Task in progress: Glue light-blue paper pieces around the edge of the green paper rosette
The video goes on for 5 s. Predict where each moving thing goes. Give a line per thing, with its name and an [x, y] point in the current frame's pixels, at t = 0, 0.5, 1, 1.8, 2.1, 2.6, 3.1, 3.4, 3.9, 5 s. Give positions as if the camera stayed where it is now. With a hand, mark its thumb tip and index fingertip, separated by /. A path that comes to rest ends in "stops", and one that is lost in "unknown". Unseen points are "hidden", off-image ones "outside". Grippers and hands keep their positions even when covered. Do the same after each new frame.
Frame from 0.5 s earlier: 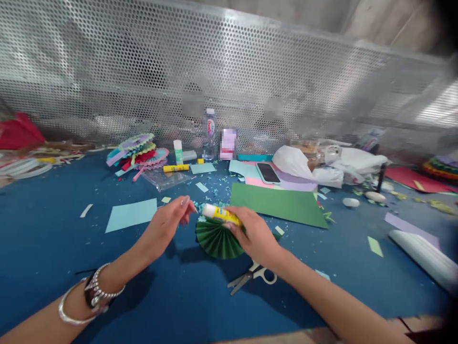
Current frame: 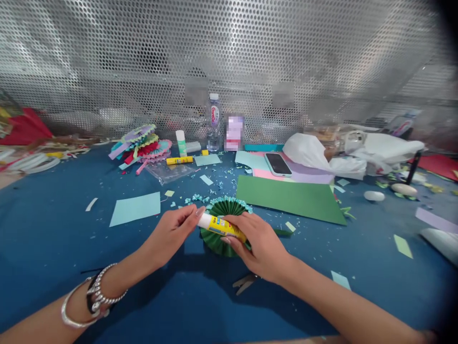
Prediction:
yellow glue stick with white tip: [222, 226] [224, 222] [236, 210] [226, 225] [226, 225] [226, 223] [224, 225] [220, 228] [236, 218] [201, 232]
left hand: [201, 213]/[194, 228] [200, 210]/[193, 230] [212, 240]/[218, 253] [200, 222]/[196, 247] [200, 223]/[195, 249] [193, 216]/[184, 237] [199, 221]/[191, 238] [195, 221]/[185, 241] [221, 306]/[219, 310] [206, 238]/[209, 226]
right hand: [227, 241]/[222, 223] [230, 236]/[225, 219] [242, 222]/[237, 206] [233, 235]/[228, 218] [234, 235]/[227, 217] [234, 234]/[228, 217] [233, 235]/[226, 219] [230, 238]/[223, 221] [242, 231]/[237, 213] [224, 242]/[217, 244]

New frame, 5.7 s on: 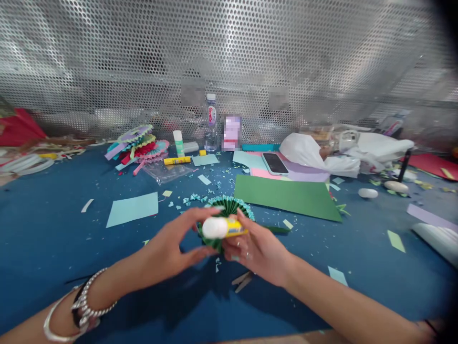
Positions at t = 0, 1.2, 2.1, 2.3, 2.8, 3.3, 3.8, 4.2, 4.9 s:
yellow glue stick with white tip: [223, 227] [232, 206] [227, 219] [228, 217] [223, 230] [221, 236] [225, 231] [224, 234] [225, 235]
small light-blue paper piece: hidden [193, 198] [201, 204] [202, 203] [190, 200] [197, 214] [194, 209] [193, 223] [194, 226]
left hand: [210, 245]/[216, 210] [194, 202]/[194, 200] [195, 217]/[204, 206] [195, 219]/[203, 209] [187, 201]/[180, 221] [196, 215]/[189, 231] [195, 210]/[184, 229] [195, 213]/[185, 239] [195, 222]/[188, 243]
right hand: [238, 211]/[236, 231] [239, 210]/[241, 214] [230, 228]/[236, 219] [237, 220]/[238, 218] [226, 240]/[231, 227] [225, 246]/[229, 230] [230, 238]/[236, 228] stops

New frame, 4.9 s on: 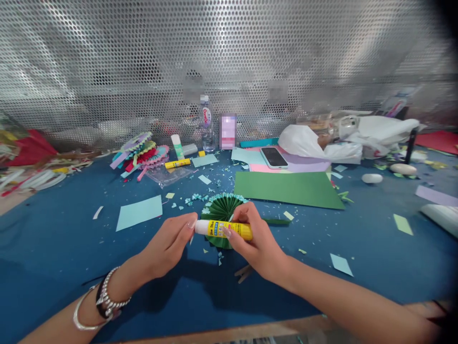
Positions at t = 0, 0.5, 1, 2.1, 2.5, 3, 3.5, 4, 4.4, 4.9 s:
yellow glue stick with white tip: [223, 229] [223, 227] [228, 217] [224, 225] [224, 228] [227, 232] [227, 233] [234, 226] [230, 235] [229, 240]
small light-blue paper piece: [194, 224] [193, 218] [189, 210] [194, 218] [194, 220] [194, 228] [195, 228] [194, 221] [197, 231] [195, 233]
left hand: [194, 220]/[190, 240] [194, 214]/[185, 234] [189, 207]/[184, 228] [192, 220]/[185, 234] [192, 221]/[187, 235] [191, 228]/[187, 244] [193, 227]/[187, 244] [189, 222]/[184, 238] [191, 233]/[193, 244] [193, 231]/[191, 247]
right hand: [228, 232]/[234, 223] [228, 231]/[233, 222] [235, 217]/[238, 215] [229, 227]/[234, 220] [229, 229]/[233, 222] [231, 233]/[236, 226] [231, 236]/[235, 228] [237, 226]/[243, 221] [232, 236]/[239, 229] [233, 245]/[236, 233]

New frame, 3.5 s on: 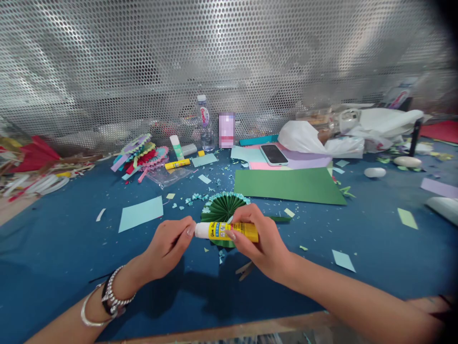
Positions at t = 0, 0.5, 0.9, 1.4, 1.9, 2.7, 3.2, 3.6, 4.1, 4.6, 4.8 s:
yellow glue stick with white tip: [226, 231] [233, 225] [229, 234] [228, 239] [233, 239] [269, 171] [239, 247] [232, 251] [235, 248] [261, 188] [257, 189]
small light-blue paper piece: [195, 227] [193, 221] [197, 230] [195, 232] [200, 237] [197, 216] [208, 225] [206, 225] [209, 226] [243, 191] [240, 192]
left hand: [192, 227]/[187, 243] [188, 221]/[184, 238] [191, 233]/[193, 243] [193, 231]/[191, 246] [201, 233]/[196, 253] [195, 212]/[190, 233] [207, 222]/[201, 244] [205, 222]/[199, 244] [207, 225]/[203, 246] [199, 217]/[198, 211] [201, 218]/[202, 213]
right hand: [230, 234]/[234, 226] [235, 225]/[242, 220] [231, 234]/[237, 228] [232, 243]/[235, 231] [237, 238]/[241, 230] [267, 178]/[265, 173] [227, 241]/[213, 227] [219, 236]/[212, 228] [226, 232]/[215, 228] [244, 192]/[244, 192] [242, 193]/[241, 194]

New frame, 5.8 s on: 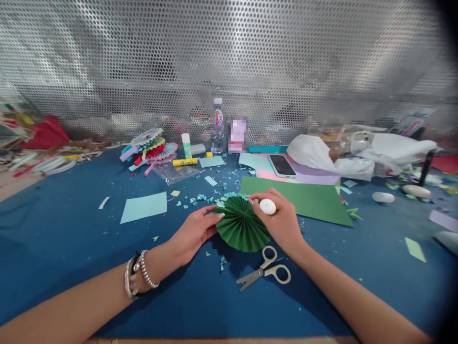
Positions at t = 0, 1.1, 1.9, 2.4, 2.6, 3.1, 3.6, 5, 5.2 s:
yellow glue stick with white tip: [268, 206] [249, 236] [246, 238] [248, 240] [247, 241] [248, 240] [249, 237] [244, 238] [249, 234]
small light-blue paper piece: [249, 200] [227, 220] [226, 221] [226, 221] [226, 221] [226, 214] [227, 213] [224, 214] [223, 211]
left hand: [225, 214]/[224, 207] [229, 223]/[226, 217] [231, 227]/[229, 217] [231, 227]/[231, 219] [231, 227]/[231, 219] [230, 224]/[229, 221] [229, 220]/[228, 225] [229, 220]/[223, 227] [227, 216]/[220, 226]
right hand: [254, 204]/[250, 201] [239, 223]/[231, 221] [245, 225]/[233, 224] [245, 226]/[233, 223] [246, 228]/[233, 224] [244, 226]/[231, 219] [247, 226]/[234, 218] [245, 226]/[235, 222] [249, 222]/[240, 217]

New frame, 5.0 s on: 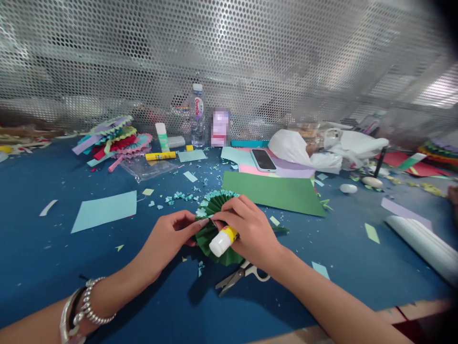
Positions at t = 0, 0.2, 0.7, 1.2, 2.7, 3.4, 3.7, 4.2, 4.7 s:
yellow glue stick with white tip: [224, 240] [230, 235] [249, 204] [243, 201] [248, 200] [248, 197] [244, 200] [237, 209] [220, 222]
green pleated paper rosette: [219, 226] [218, 228] [215, 210] [208, 199] [208, 196] [217, 197] [217, 202] [217, 202] [222, 198]
small light-blue paper piece: [203, 214] [201, 212] [188, 197] [181, 184] [182, 182] hidden hidden hidden hidden
left hand: [208, 222]/[201, 229] [205, 217]/[198, 228] [196, 206]/[185, 215] [188, 195]/[185, 195] [181, 190]/[193, 194] [168, 186]/[170, 182] [169, 201]/[170, 199] [172, 203]/[173, 206] [195, 212]/[196, 207]
right hand: [226, 226]/[214, 223] [230, 222]/[220, 217] [250, 204]/[243, 198] [247, 201]/[239, 189] [254, 198]/[244, 189] [256, 199]/[246, 190] [250, 203]/[242, 192] [242, 210]/[236, 205] [219, 233]/[224, 224]

